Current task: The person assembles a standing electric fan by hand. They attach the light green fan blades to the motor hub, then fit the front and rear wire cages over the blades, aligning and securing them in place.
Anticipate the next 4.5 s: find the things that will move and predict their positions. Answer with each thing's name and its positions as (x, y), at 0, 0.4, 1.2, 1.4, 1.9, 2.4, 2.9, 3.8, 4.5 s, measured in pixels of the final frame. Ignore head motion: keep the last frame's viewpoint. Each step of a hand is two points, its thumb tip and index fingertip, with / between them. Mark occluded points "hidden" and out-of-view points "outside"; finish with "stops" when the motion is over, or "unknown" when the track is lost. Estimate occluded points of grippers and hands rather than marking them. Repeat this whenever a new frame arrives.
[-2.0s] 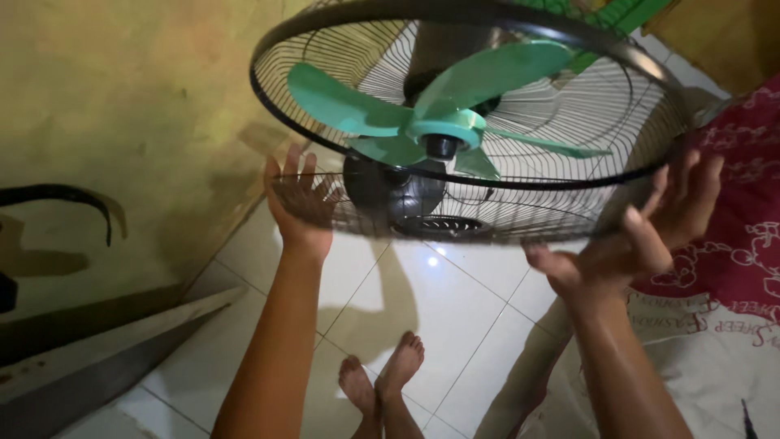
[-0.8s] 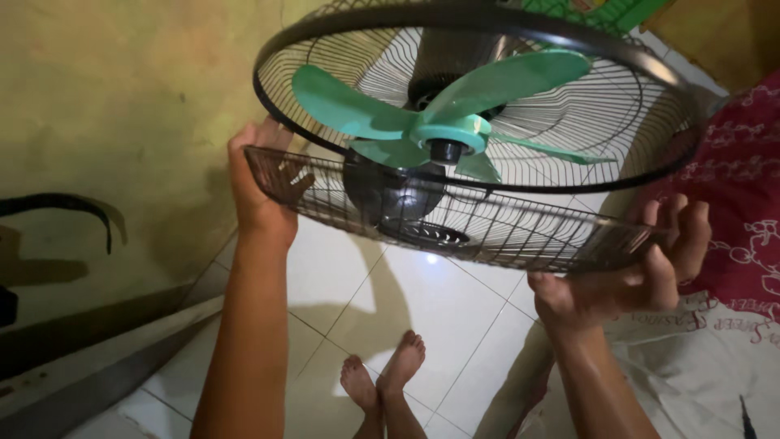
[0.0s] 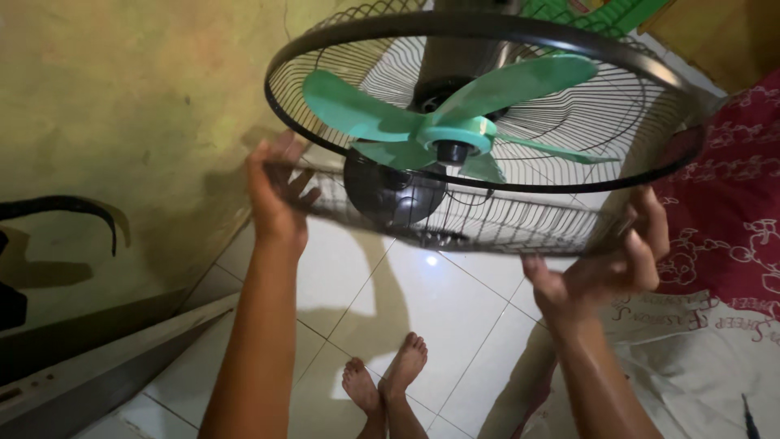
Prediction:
black wire front fan cage: (446, 222) (441, 228) (440, 213) (441, 210) (441, 206) (438, 195) (445, 177) (440, 215) (436, 183)
left hand: (257, 148)/(286, 138) (246, 148)/(276, 127) (245, 118)/(287, 92) (244, 116)/(289, 91) (250, 113)/(291, 100) (239, 104)/(280, 98) (238, 96)/(284, 90) (285, 173)/(277, 150) (295, 189)/(253, 145)
right hand: (525, 247)/(633, 236) (531, 263)/(644, 252) (535, 251)/(645, 241) (535, 248)/(643, 238) (532, 240)/(641, 231) (541, 238)/(656, 228) (542, 225)/(644, 207) (555, 250)/(614, 219) (563, 217)/(657, 152)

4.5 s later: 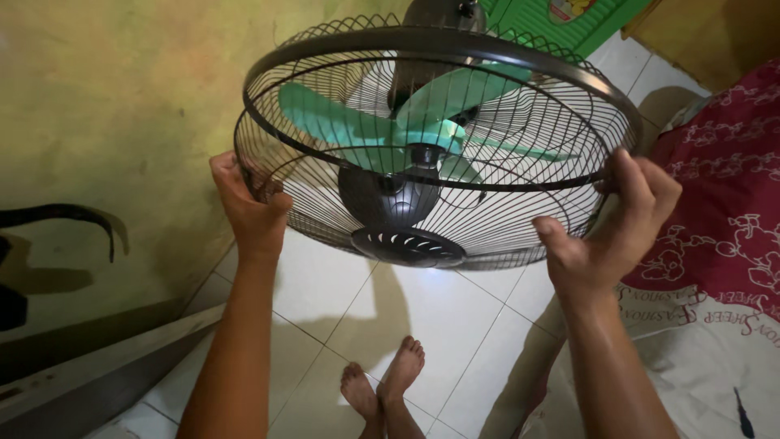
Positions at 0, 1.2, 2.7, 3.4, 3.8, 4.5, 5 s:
black wire front fan cage: (420, 189) (434, 143) (433, 175) (408, 253) (414, 247) (418, 243) (420, 244)
black plastic fan rim ring: (441, 110) (448, 85) (460, 103) (450, 109) stops
left hand: (285, 199)/(245, 158) (277, 143)/(259, 101) (278, 168)/(250, 107) (216, 194)/(259, 190) (229, 176)/(259, 183) (228, 174)/(257, 181) (231, 168)/(260, 177)
right hand: (540, 217)/(626, 153) (586, 180)/(636, 129) (604, 232)/(676, 173) (587, 261)/(583, 235) (589, 229)/(589, 227) (589, 226)/(589, 220) (594, 219)/(590, 226)

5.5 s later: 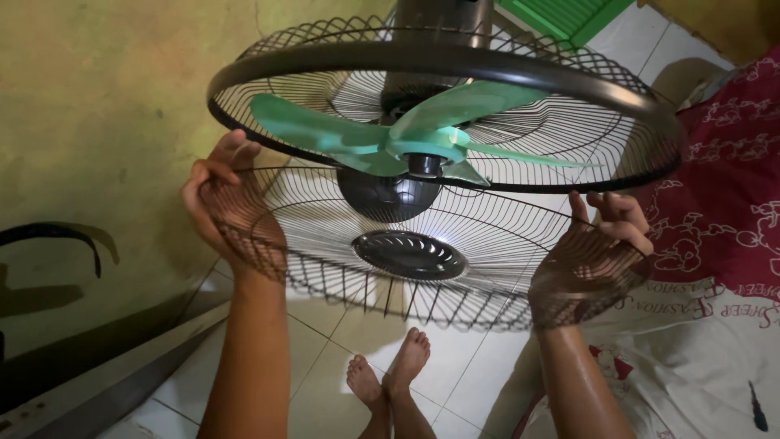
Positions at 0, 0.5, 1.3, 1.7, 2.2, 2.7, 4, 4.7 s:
black wire front fan cage: (414, 251) (419, 219) (433, 149) (442, 143) (450, 132) (437, 133) (431, 127) (418, 127)
black plastic fan rim ring: (445, 118) (443, 131) (448, 106) (458, 97) (469, 84) (448, 86) (452, 68) (458, 76)
left hand: (194, 175)/(230, 181) (194, 147)/(208, 121) (194, 110)/(225, 87) (178, 110)/(241, 87) (243, 120)/(247, 63) (230, 147)/(244, 61) (230, 159)/(219, 69) (186, 146)/(199, 89)
right hand: (597, 237)/(606, 226) (628, 234)/(633, 187) (646, 219)/(638, 153) (655, 221)/(647, 154) (654, 222)/(661, 152) (648, 205)/(630, 173) (640, 200)/(662, 138) (608, 206)/(624, 159)

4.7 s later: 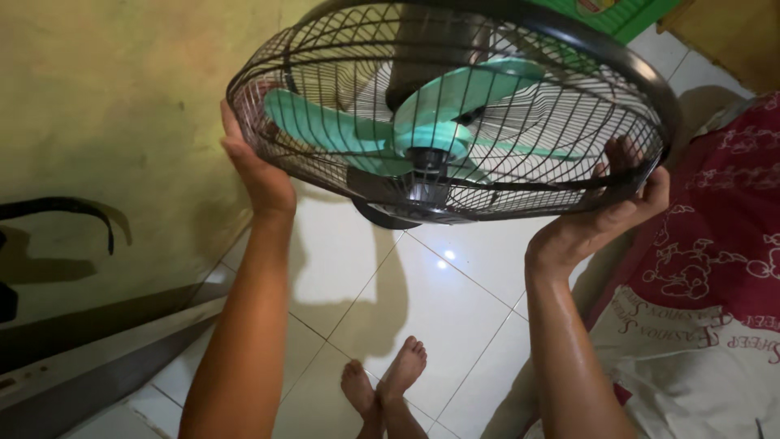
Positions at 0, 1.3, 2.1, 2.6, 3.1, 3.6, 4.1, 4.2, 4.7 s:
black wire front fan cage: (439, 134) (450, 288) (504, 266) (489, 228) (472, 279) stops
black plastic fan rim ring: (480, 88) (449, 89) (469, 73) (393, 77) (427, 93) (466, 127) (463, 115) (466, 116) (459, 115)
left hand: (221, 139)/(235, 89) (329, 226)/(339, 223) (311, 82)/(297, 71) (248, 40)/(246, 20) (252, 72)/(263, 70) (293, 116)/(302, 70) (313, 98)/(310, 49) (315, 102)/(311, 52) (315, 108)/(298, 61)
right hand: (630, 212)/(647, 168) (583, 310)/(562, 328) (560, 320)/(533, 318) (513, 267)/(506, 278) (729, 191)/outside (653, 145)/(691, 116) (674, 144)/(714, 115) (679, 140)/(712, 116) (670, 146)/(701, 130)

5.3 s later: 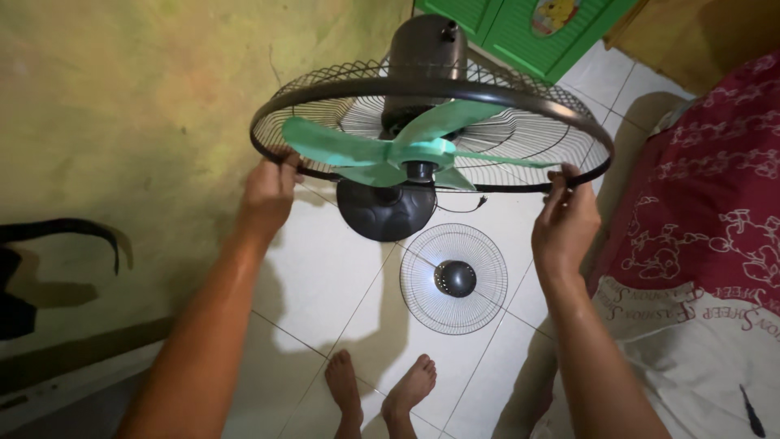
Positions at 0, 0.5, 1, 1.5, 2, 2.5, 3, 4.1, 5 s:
black wire front fan cage: (453, 278) (453, 278) (453, 278) (453, 278) (453, 278) (453, 278) (452, 292) (490, 353) (409, 204)
black plastic fan rim ring: (431, 134) (433, 127) (434, 126) (442, 126) (444, 123) (420, 137) stops
left hand: (292, 157)/(294, 156) (325, 175)/(325, 168) (330, 173)/(329, 167) (338, 179)/(336, 177) (344, 186)/(331, 176) (382, 272)/(369, 256) (414, 279)/(393, 256) (384, 340)/(359, 311) (275, 206)/(238, 168)
right hand: (557, 178)/(560, 169) (507, 192)/(503, 183) (484, 193)/(478, 188) (417, 196)/(411, 201) (411, 223)/(405, 226) (456, 318)/(467, 320) (479, 302)/(503, 314) (592, 368)/(567, 339) (571, 244)/(574, 216)

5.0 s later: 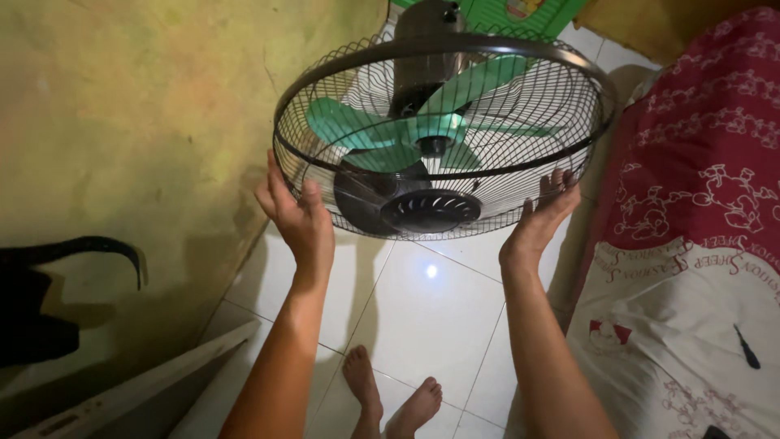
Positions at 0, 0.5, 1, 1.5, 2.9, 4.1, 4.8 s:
black wire front fan cage: (433, 165) (440, 148) (441, 140) (439, 173) (444, 205) (445, 146) (438, 151)
left hand: (311, 182)/(268, 154) (300, 168)/(273, 136) (302, 156)/(277, 121) (304, 185)/(272, 135) (278, 193)/(280, 142) (292, 140)/(294, 126) (279, 140)/(283, 113)
right hand: (571, 197)/(570, 175) (582, 192)/(578, 167) (585, 188)/(577, 158) (603, 210)/(574, 171) (585, 203)/(568, 183) (600, 162)/(568, 143) (594, 164)/(569, 141)

